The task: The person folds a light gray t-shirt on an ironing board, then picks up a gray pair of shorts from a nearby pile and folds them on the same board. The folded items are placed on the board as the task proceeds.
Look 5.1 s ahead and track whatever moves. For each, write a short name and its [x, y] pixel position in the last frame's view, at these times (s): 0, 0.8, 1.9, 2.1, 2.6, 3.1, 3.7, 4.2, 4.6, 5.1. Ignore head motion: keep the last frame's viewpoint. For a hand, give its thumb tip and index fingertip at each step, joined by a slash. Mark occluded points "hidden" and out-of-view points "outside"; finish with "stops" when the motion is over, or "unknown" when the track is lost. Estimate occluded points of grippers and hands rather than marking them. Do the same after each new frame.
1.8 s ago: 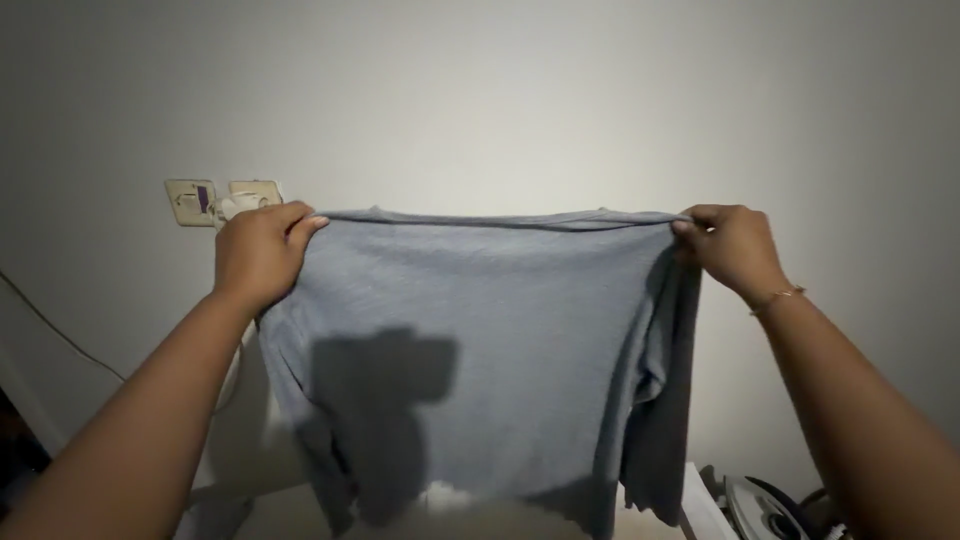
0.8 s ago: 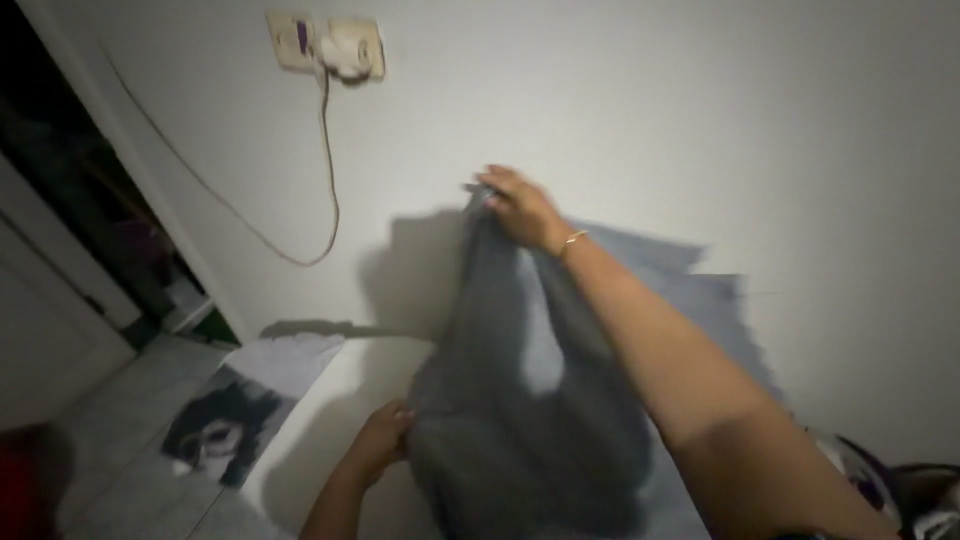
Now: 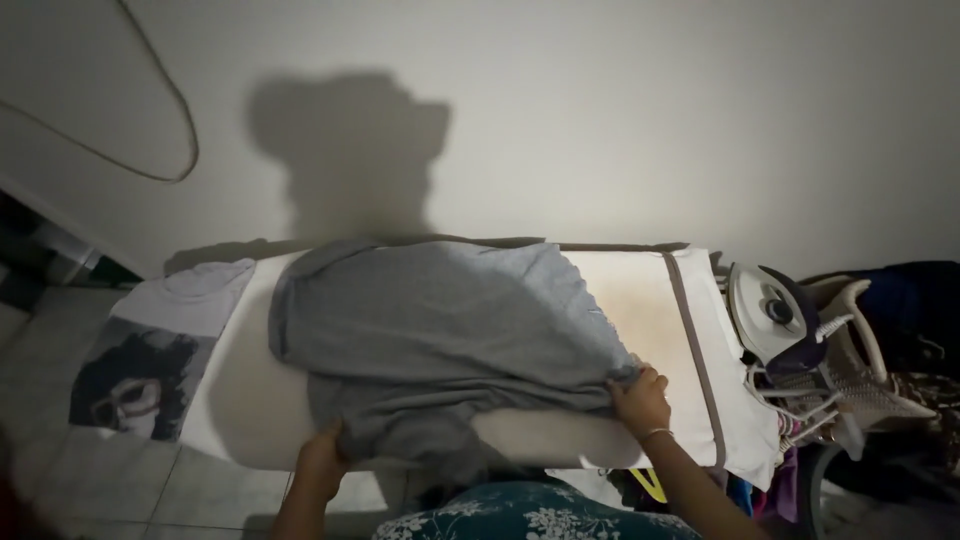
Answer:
gray long-sleeved shirt: [450, 330] [420, 317] [470, 342] [471, 336] [464, 350] [458, 349] [460, 363] [451, 363] [464, 373] [455, 357]
left hand: [343, 421]/[343, 418] [278, 297]/[284, 309] [296, 388]/[300, 404] [282, 358]/[290, 367] [339, 460]/[330, 463] [300, 414]/[299, 431] [339, 521]/[329, 504] [280, 467]/[274, 475] [301, 443]/[291, 466] [285, 376]/[285, 382]
right hand: [609, 375]/[644, 370] [619, 253]/[610, 254] [642, 381]/[647, 378] [657, 375]/[658, 370] [627, 406]/[635, 402] [629, 414]/[637, 412] [615, 412]/[631, 418] [618, 418]/[627, 417] [612, 411]/[631, 412] [625, 420]/[637, 402]

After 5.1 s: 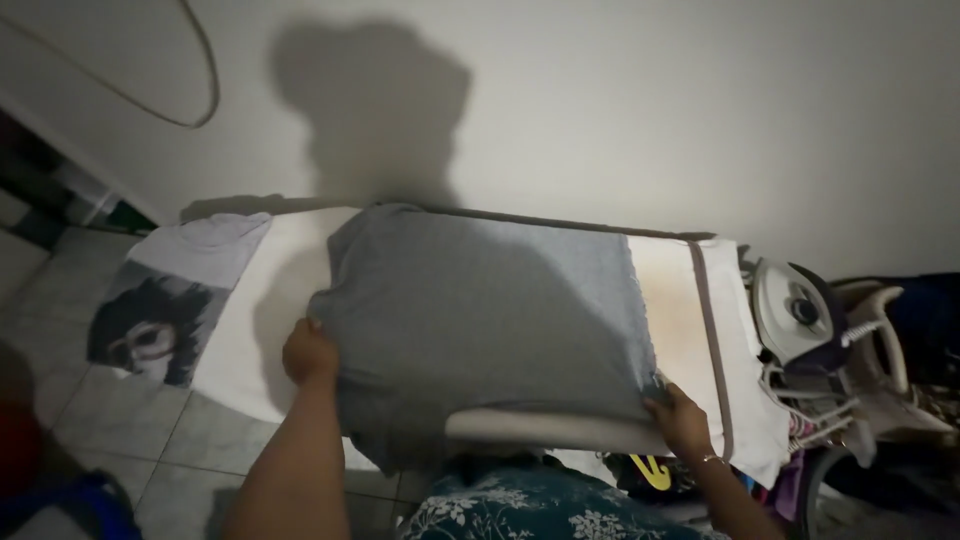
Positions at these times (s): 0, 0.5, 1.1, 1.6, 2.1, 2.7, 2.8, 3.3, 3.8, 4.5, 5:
gray long-sleeved shirt: [483, 318] [474, 304] [480, 307] [479, 297] [479, 301] [488, 290] [490, 288] [481, 290] [452, 299] [485, 300] [480, 282]
left hand: [314, 318]/[313, 324] [316, 384]/[312, 393] [318, 359]/[312, 370] [314, 358]/[312, 369] [311, 360]/[313, 367] [304, 350]/[302, 347] [307, 357]/[302, 353] [308, 364]/[290, 349] [453, 346]/[453, 313] [326, 251]/[311, 260] [294, 187]/[295, 183]
right hand: [649, 400]/[664, 384] [653, 393]/[665, 367] [645, 387]/[662, 366] [652, 365]/[662, 363] [654, 355]/[657, 359] [670, 393]/[667, 366] [666, 396]/[667, 373] [651, 405]/[665, 402] [498, 351]/[501, 311] [605, 317]/[621, 284] [582, 288]/[591, 261]

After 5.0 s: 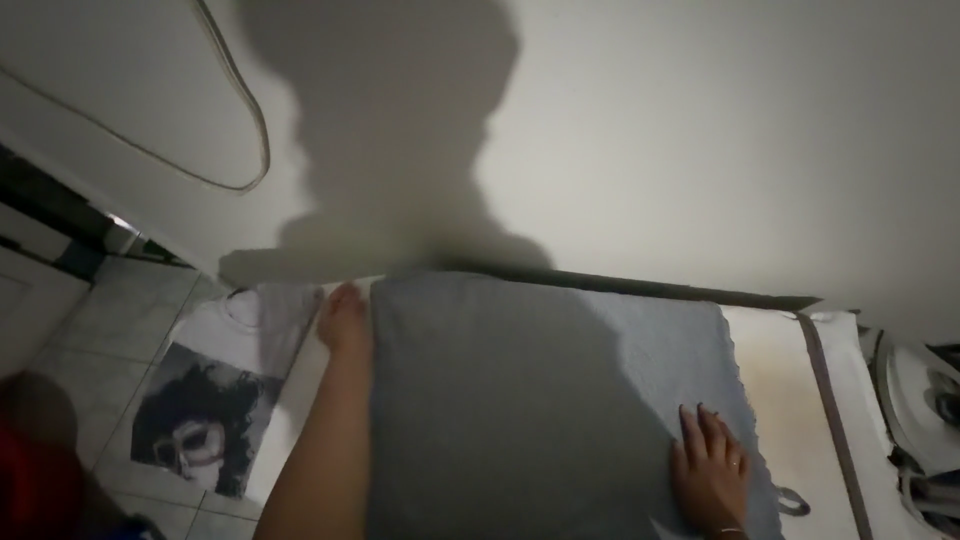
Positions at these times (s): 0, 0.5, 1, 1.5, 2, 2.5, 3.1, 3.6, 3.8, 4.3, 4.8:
gray long-sleeved shirt: [547, 420] [540, 429] [529, 434] [534, 433] [535, 451] [540, 469] [531, 422] [523, 429] [531, 446] [548, 390] [533, 382]
left hand: [350, 292]/[353, 287] [389, 286]/[373, 292] [368, 298]/[357, 299] [506, 401]/[498, 363] [429, 425]/[413, 390] [410, 492]/[389, 455] [335, 487]/[322, 493] outside [313, 532]/[332, 538] [369, 377]/[370, 367] [374, 387]/[355, 387]
right hand: [677, 443]/[688, 407] [625, 414]/[630, 387] [661, 356]/[677, 328] [548, 394]/[555, 350] [661, 449]/[696, 413] outside/[712, 518] outside outside outside/[753, 531] [746, 412]/[735, 391] [718, 452]/[753, 436]

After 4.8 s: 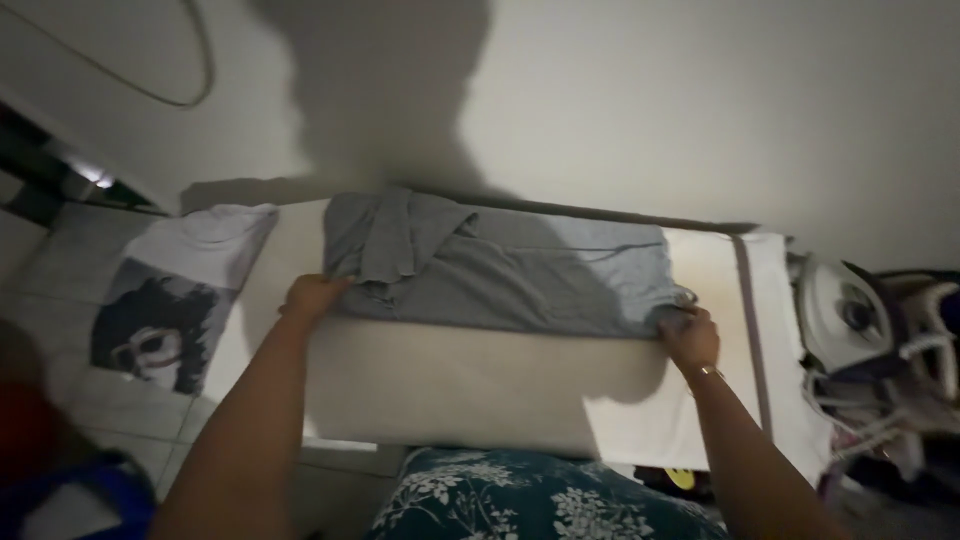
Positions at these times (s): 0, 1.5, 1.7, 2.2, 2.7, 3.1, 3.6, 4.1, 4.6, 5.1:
gray long-sleeved shirt: [502, 273] [511, 294] [509, 300] [519, 323] [527, 326] [527, 333] [520, 334] [512, 328] [501, 314] [497, 309]
left hand: [355, 281]/[336, 286] [338, 352]/[326, 349] [325, 346]/[312, 353] [406, 362]/[391, 344] [407, 296]/[423, 296] [430, 311]/[439, 284] [418, 339]/[445, 338] [340, 366]/[365, 343] [372, 377]/[359, 361] [328, 379]/[312, 375]
right hand: [663, 325]/[693, 310] [681, 385]/[687, 389] [672, 398]/[681, 397] [656, 359]/[677, 340] [498, 317]/[464, 348] [485, 270]/[456, 284] [536, 313]/[526, 295] [614, 381]/[611, 353] [613, 368]/[630, 314] [610, 382]/[628, 325]

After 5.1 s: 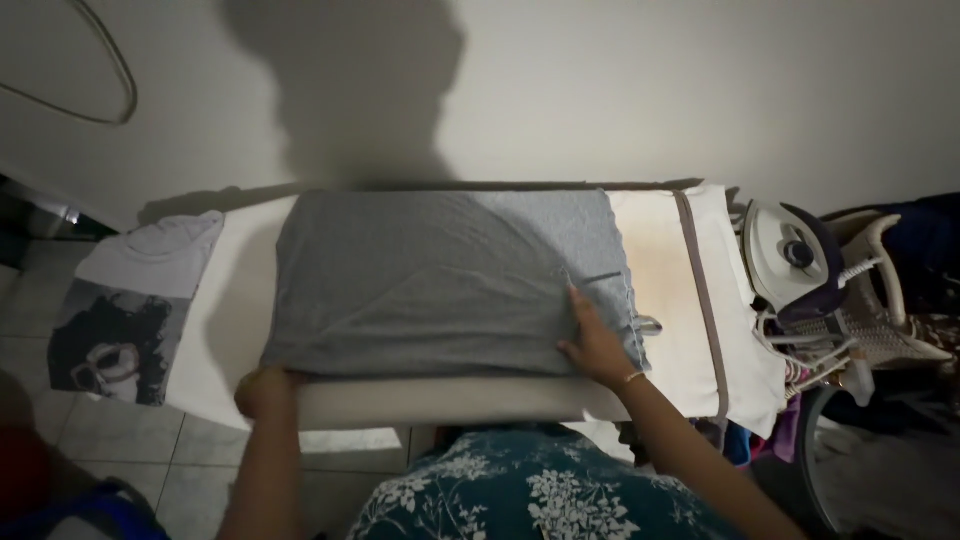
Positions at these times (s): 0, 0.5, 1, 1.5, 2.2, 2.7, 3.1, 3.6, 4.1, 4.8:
gray long-sleeved shirt: [453, 285] [455, 286] [465, 287] [473, 296] [482, 291] [485, 289] [473, 294] [466, 293] [470, 293] [472, 313]
left hand: [291, 374]/[275, 373] [463, 346]/[475, 320] [365, 330]/[342, 298] [462, 330]/[456, 298] [448, 335]/[442, 298] [326, 277]/[294, 254] [292, 250]/[286, 256] [306, 245]/[293, 239] [313, 239]/[303, 244] [331, 226]/[310, 234]
right hand: [565, 341]/[577, 285] [509, 344]/[501, 311] [610, 306]/[624, 277] [585, 300]/[597, 289] [548, 337]/[549, 300] [536, 305]/[541, 269] [524, 330]/[516, 293] [580, 290]/[590, 264] [569, 249]/[574, 217] [562, 210]/[571, 208]

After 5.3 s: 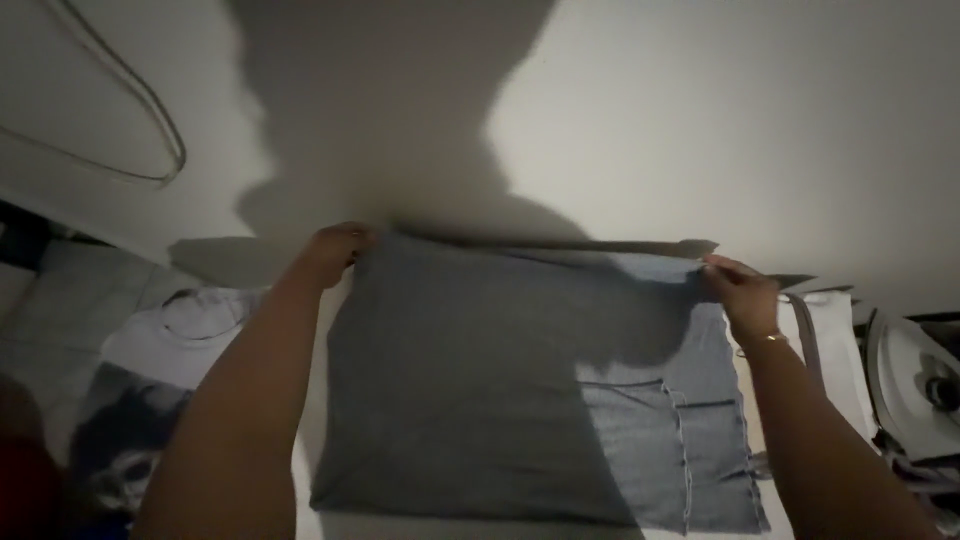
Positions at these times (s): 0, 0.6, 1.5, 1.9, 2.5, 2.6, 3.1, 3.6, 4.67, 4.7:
gray long-sleeved shirt: [533, 390] [519, 439] [519, 426] [515, 432] [510, 431] [502, 433] [498, 475] [503, 452] [517, 445] [519, 445]
left hand: [371, 241]/[373, 241] [330, 439]/[327, 427] [342, 426]/[335, 412] [357, 400]/[342, 397] [350, 410]/[336, 414] [349, 406]/[333, 408] [380, 414]/[383, 406] [396, 416]/[386, 409] [384, 368]/[401, 365] [384, 365]/[397, 358]
right hand: [709, 273]/[708, 261] [727, 507]/[723, 470] [707, 530]/[697, 516] [520, 351]/[519, 345] [434, 287]/[444, 280] [434, 284]/[443, 281] [591, 443]/[590, 440] [563, 442]/[577, 447] outside/[457, 516] outside

